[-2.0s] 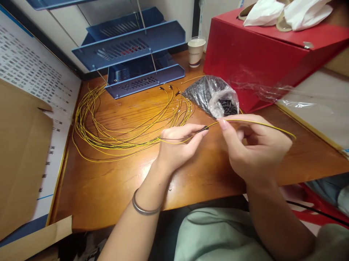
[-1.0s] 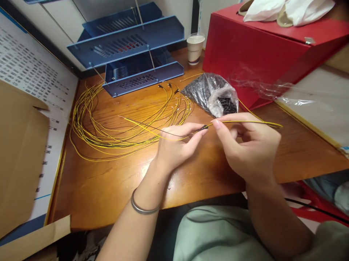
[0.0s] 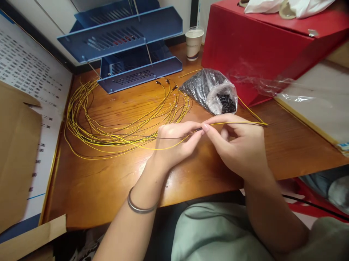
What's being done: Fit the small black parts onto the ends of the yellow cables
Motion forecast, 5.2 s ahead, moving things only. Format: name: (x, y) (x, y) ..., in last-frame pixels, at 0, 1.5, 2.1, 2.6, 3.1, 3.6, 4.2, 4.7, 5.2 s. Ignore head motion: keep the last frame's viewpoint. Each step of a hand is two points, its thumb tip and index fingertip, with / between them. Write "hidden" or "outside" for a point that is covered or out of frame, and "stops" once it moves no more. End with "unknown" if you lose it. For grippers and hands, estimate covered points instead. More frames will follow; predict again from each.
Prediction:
yellow and black cable pair: (234, 123) (232, 121) (231, 119) (236, 112) (247, 106) (247, 107) (244, 109) stops
small black plastic sleeve: (198, 129) (199, 126) (199, 125) (207, 119) (223, 110) (219, 109) (216, 110) (218, 112) (215, 111)
left hand: (201, 131)/(203, 130) (201, 130)/(201, 128) (201, 130)/(201, 126) (205, 129)/(203, 122) (176, 108)/(193, 118) (142, 95)/(171, 101) (141, 96)/(153, 106) (141, 97)/(154, 106) (138, 99)/(148, 105)
right hand: (207, 127)/(205, 126) (210, 126)/(207, 125) (209, 126)/(208, 126) (215, 120)/(215, 118) (235, 111)/(234, 104) (228, 114)/(231, 107) (228, 114)/(228, 110) (226, 117)/(228, 111) (225, 116)/(226, 112)

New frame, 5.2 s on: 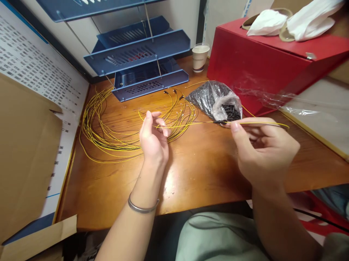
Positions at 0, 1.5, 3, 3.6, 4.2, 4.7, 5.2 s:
yellow and black cable pair: (248, 123) (252, 129) (254, 133) (246, 127) (246, 127) (256, 126) (261, 125)
small black plastic sleeve: (220, 122) (218, 130) (219, 134) (210, 118) (213, 113) (218, 127) (226, 123)
right hand: (230, 127)/(231, 123) (238, 131)/(239, 121) (241, 133)/(238, 133) (232, 130)/(228, 121) (236, 128)/(232, 116) (244, 126)/(243, 117) (259, 124)/(264, 114)

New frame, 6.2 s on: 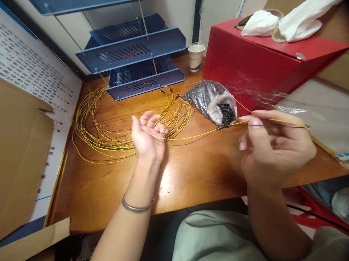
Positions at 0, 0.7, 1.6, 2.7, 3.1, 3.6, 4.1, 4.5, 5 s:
yellow and black cable pair: (254, 120) (251, 125) (243, 126) (253, 123) (253, 119) (259, 125) (225, 144) (236, 129) (236, 131)
small black plastic sleeve: (223, 126) (217, 126) (207, 124) (210, 124) (212, 117) (218, 105) (177, 134) (186, 128) (193, 125)
left hand: (132, 111)/(151, 114) (123, 120)/(141, 120) (117, 122)/(133, 123) (117, 124)/(133, 123) (113, 120)/(139, 119) (120, 120)/(147, 115) (112, 118)/(141, 114) (179, 115)/(185, 115) (193, 121)/(191, 127)
right hand: (249, 120)/(254, 112) (248, 127)/(253, 121) (234, 126)/(236, 123) (256, 120)/(259, 122) (257, 119)/(261, 122) (264, 127)/(267, 128) (208, 151)/(208, 147) (220, 131)/(222, 131) (218, 131)/(219, 125)

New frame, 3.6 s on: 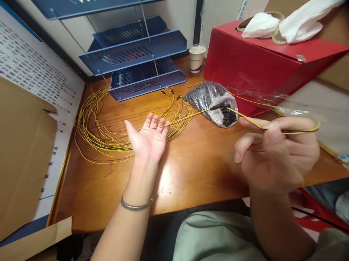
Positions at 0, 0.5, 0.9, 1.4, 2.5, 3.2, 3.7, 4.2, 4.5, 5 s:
yellow and black cable pair: (259, 127) (226, 146) (236, 130) (236, 132) (235, 135) (247, 132) (248, 136) (254, 136) (250, 136) (263, 136)
small black plastic sleeve: (218, 107) (178, 135) (187, 129) (194, 126) (204, 134) (200, 132) (203, 134) (201, 131) stops
left hand: (122, 121)/(148, 116) (114, 119)/(143, 115) (180, 116)/(186, 116) (194, 123)/(192, 128) (208, 138)/(208, 134) (204, 135)/(204, 132) stops
right hand: (264, 129)/(268, 130) (209, 152)/(208, 148) (221, 132)/(222, 132) (218, 132)/(220, 127) (210, 136)/(209, 133) (222, 129)/(221, 126) (213, 134)/(218, 119) (223, 131)/(222, 129) (213, 135)/(213, 128) (222, 131)/(221, 128)

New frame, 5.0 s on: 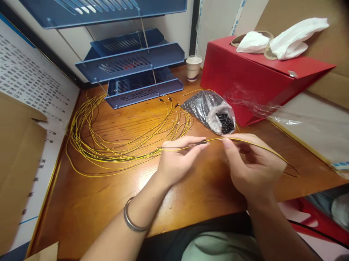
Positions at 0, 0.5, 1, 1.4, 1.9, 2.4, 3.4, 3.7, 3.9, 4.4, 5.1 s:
yellow and black cable pair: (264, 149) (269, 156) (269, 163) (266, 171) (265, 177) (263, 191) (265, 188) (265, 188) (265, 188) (265, 193) (264, 199)
small black plastic sleeve: (202, 141) (202, 141) (205, 143) (205, 144) (211, 141) (211, 142) (211, 144) (209, 144) stops
left hand: (207, 147)/(207, 141) (207, 146)/(206, 141) (208, 149)/(209, 143) (208, 149)/(208, 143) (207, 145)/(206, 143) (205, 144)/(206, 144) (204, 142)/(207, 146) (205, 143)/(207, 146) (202, 141)/(203, 143) (204, 139)/(199, 142) (198, 135)/(200, 138)
right hand: (223, 142)/(222, 139) (224, 141)/(223, 140) (219, 145)/(216, 145) (219, 144)/(216, 145) (219, 143)/(216, 143) (212, 147)/(213, 140) (212, 147)/(209, 144) (210, 149)/(207, 145) stops

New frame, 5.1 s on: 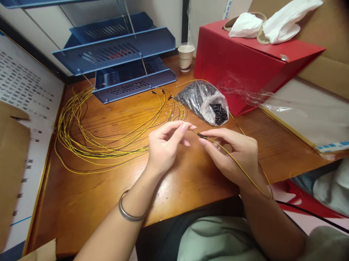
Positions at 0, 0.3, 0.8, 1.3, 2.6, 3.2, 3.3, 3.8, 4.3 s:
yellow and black cable pair: (254, 183) (253, 183) (253, 183) (253, 183) (254, 185) (254, 183) (254, 175) (253, 177) (254, 174)
small black plastic sleeve: (201, 136) (201, 135) (200, 137) (200, 136) (200, 138) (204, 137) (200, 136) (201, 134) (189, 127)
left hand: (190, 125)/(192, 128) (190, 126)/(192, 129) (186, 123)/(189, 127) (178, 121)/(188, 124) (186, 121)/(185, 128) (203, 135)/(201, 139) (200, 132)/(199, 137) (204, 135)/(201, 136) (192, 124)/(188, 127)
right hand: (203, 140)/(201, 136) (203, 140)/(201, 137) (202, 141)/(200, 137) (202, 141)/(200, 137) (201, 142)/(199, 138) (202, 141)/(202, 137) (202, 142)/(201, 136) (205, 139)/(203, 139) (209, 139)/(207, 141)

